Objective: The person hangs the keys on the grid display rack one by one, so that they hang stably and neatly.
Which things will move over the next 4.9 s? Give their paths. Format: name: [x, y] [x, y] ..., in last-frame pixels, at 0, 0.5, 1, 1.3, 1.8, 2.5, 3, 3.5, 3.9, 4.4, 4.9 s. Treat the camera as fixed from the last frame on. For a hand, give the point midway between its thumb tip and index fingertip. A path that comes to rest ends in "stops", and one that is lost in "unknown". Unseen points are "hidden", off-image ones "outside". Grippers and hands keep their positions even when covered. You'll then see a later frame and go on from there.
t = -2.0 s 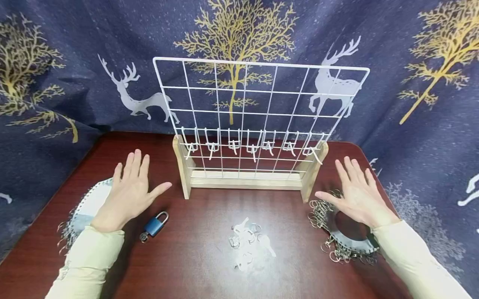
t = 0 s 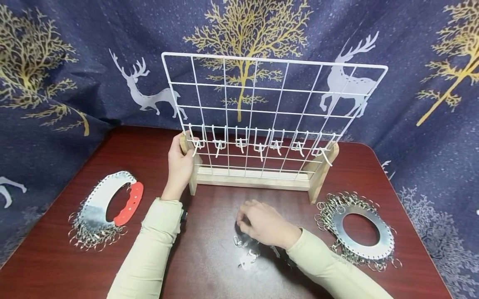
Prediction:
silver key with ring: [239, 224] [222, 208] [207, 184] [199, 176] [192, 169] [190, 166] [190, 165] [191, 166] [195, 159] stops
right hand: [237, 225] [221, 206] [208, 181] [200, 174] [196, 165] [193, 161] [194, 159] [197, 160] [218, 168] [238, 199] [239, 229]

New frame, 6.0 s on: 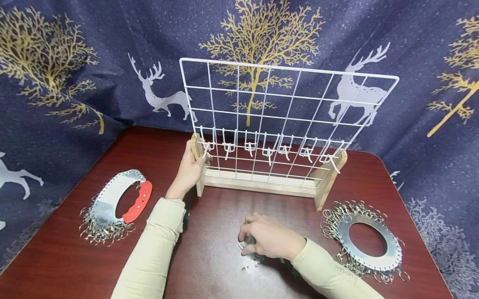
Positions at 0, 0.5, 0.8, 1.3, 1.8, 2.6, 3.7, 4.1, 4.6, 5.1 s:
silver key with ring: [244, 244] [242, 245] [243, 245] [243, 244] [236, 228] [229, 183] [224, 166] [228, 157] stops
right hand: [241, 250] [244, 249] [247, 249] [244, 244] [236, 226] [230, 179] [226, 162] [228, 168] [242, 208] [265, 230]

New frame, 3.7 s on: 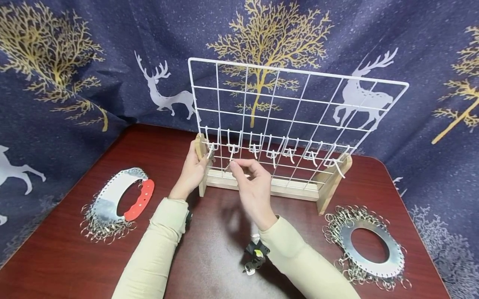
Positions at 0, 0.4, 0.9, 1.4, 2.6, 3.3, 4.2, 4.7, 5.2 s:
silver key with ring: [228, 167] [232, 158] stops
silver key with ring: hidden hidden [261, 235] [261, 235] [263, 233] [259, 228] [251, 186] [252, 174] [254, 167]
right hand: [231, 163] [233, 169] [245, 210] [267, 232] [270, 235] [262, 225] [254, 185] [256, 167] [257, 162]

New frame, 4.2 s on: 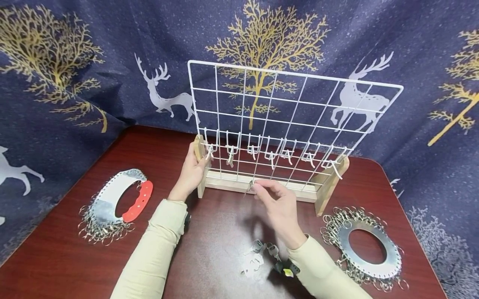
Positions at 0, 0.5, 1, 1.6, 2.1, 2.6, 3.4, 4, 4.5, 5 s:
silver key with ring: [249, 187] [251, 175] [252, 168] [253, 159] stops
silver key with ring: [254, 248] [254, 248] [254, 248] [254, 248] [254, 248] [254, 248] [252, 242] [250, 236] stops
right hand: [253, 186] [254, 168] [255, 163] [257, 169] [253, 202] [255, 244] [255, 243] [255, 238] [253, 235] [256, 231]

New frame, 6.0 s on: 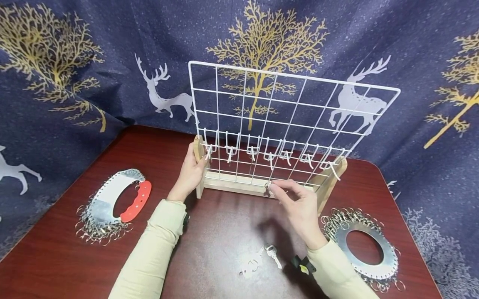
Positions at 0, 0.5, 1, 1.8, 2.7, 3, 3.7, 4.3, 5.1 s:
silver key with ring: [267, 189] [270, 179] [270, 176] [270, 166] stops
silver key with ring: [273, 254] [273, 254] [273, 254] [273, 254] [272, 253] [271, 251] [264, 231] [276, 197] [284, 178]
right hand: [271, 187] [276, 174] [276, 173] [264, 246] [267, 249] [267, 244] [265, 230] [278, 196] [291, 172]

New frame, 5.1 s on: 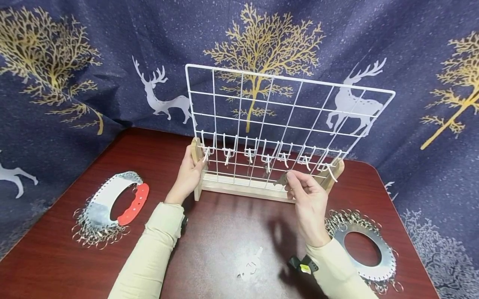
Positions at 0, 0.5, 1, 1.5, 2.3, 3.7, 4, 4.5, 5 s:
silver key with ring: [281, 179] [285, 176] [284, 174] [282, 167] stops
silver key with ring: [244, 272] [244, 272] [244, 272] [244, 272] [242, 271] [241, 257] [247, 239] [281, 199] [299, 184]
right hand: [288, 174] [289, 170] [289, 170] [269, 193] [240, 277] [241, 258] [250, 238] [284, 196] [309, 179]

